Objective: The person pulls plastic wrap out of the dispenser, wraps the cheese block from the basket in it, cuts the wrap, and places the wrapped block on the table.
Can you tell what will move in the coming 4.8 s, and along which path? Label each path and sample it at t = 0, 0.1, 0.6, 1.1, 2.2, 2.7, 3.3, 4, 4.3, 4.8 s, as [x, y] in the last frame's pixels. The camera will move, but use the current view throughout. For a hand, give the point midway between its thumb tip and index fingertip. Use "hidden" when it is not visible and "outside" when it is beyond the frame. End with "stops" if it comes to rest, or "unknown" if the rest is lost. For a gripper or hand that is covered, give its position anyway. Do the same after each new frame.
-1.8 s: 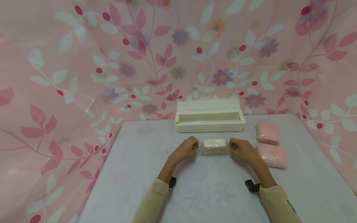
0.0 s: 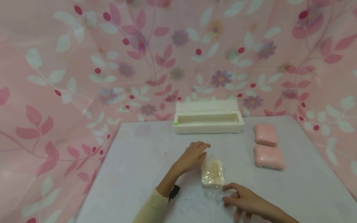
left hand: [207, 155] [205, 164] [209, 202] [208, 196] [206, 181] [207, 180] [207, 190] [219, 184] [218, 184] [203, 180]
right hand: [222, 197] [224, 198] [219, 202] [216, 199] [215, 181] [209, 184] [215, 189] [228, 161] [229, 160] [231, 163]

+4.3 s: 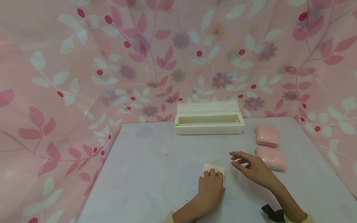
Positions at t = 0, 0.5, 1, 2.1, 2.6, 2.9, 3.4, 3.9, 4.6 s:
left hand: [219, 185] [204, 180] [204, 186] [211, 190] [209, 192] [210, 185] [207, 178] [206, 173] [209, 175]
right hand: [230, 160] [232, 164] [231, 166] [217, 197] [212, 190] [213, 186] [213, 182] [213, 176] [210, 174]

